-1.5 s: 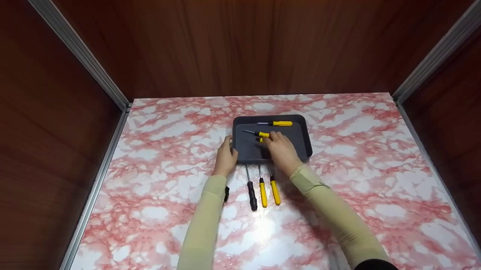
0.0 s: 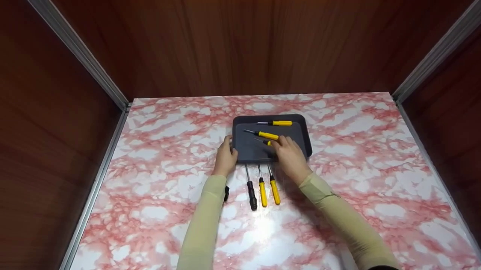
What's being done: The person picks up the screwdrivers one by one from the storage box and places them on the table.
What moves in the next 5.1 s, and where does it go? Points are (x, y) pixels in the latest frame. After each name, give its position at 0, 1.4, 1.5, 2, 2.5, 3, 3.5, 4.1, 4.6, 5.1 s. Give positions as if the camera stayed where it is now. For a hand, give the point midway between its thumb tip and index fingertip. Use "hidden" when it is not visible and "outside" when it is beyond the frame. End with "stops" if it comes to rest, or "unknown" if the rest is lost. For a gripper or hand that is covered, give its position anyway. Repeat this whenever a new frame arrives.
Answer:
yellow-handled screwdriver: (269, 143) (275, 148) (276, 148) (280, 151) (283, 153) (286, 155) (289, 157) (290, 162) (291, 169) (291, 172)
right hand: (281, 144) (285, 150) (286, 150) (290, 153) (293, 154) (292, 157) (298, 160) (300, 165) (302, 171) (302, 174)

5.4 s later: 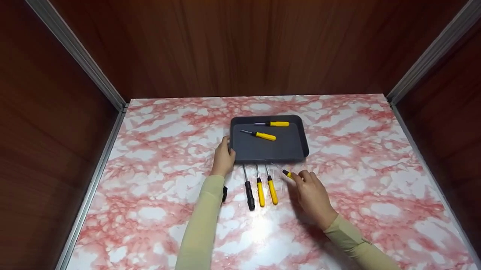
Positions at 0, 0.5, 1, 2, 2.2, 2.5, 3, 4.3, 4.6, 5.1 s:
yellow-handled screwdriver: (289, 174) (289, 176) (288, 178) (284, 180) stops
right hand: (299, 176) (299, 176) (296, 180) (289, 182) (288, 181) (285, 180) (285, 183) (285, 188) stops

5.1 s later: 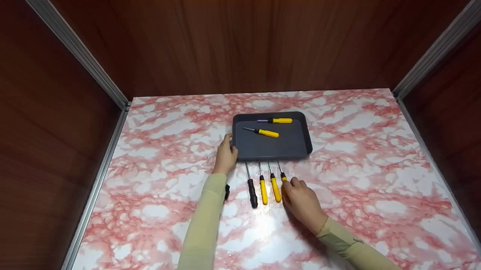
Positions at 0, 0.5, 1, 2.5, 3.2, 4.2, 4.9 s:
right hand: (288, 185) (289, 186) (289, 181) (285, 162) (284, 154) (284, 145) (281, 141)

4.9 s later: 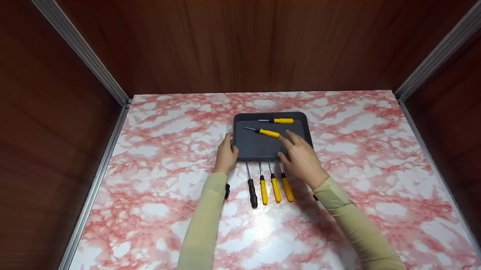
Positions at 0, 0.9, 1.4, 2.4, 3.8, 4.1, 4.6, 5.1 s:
right hand: (282, 141) (278, 138) (277, 138) (277, 136) (274, 133) stops

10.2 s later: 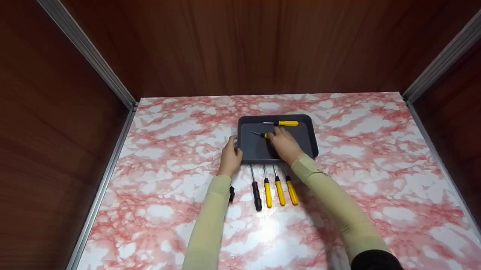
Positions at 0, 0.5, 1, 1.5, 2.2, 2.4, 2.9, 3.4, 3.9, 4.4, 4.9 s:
right hand: (277, 135) (279, 134) (279, 134) (279, 134) (281, 134) (281, 134) (283, 134) (285, 135) (287, 137) stops

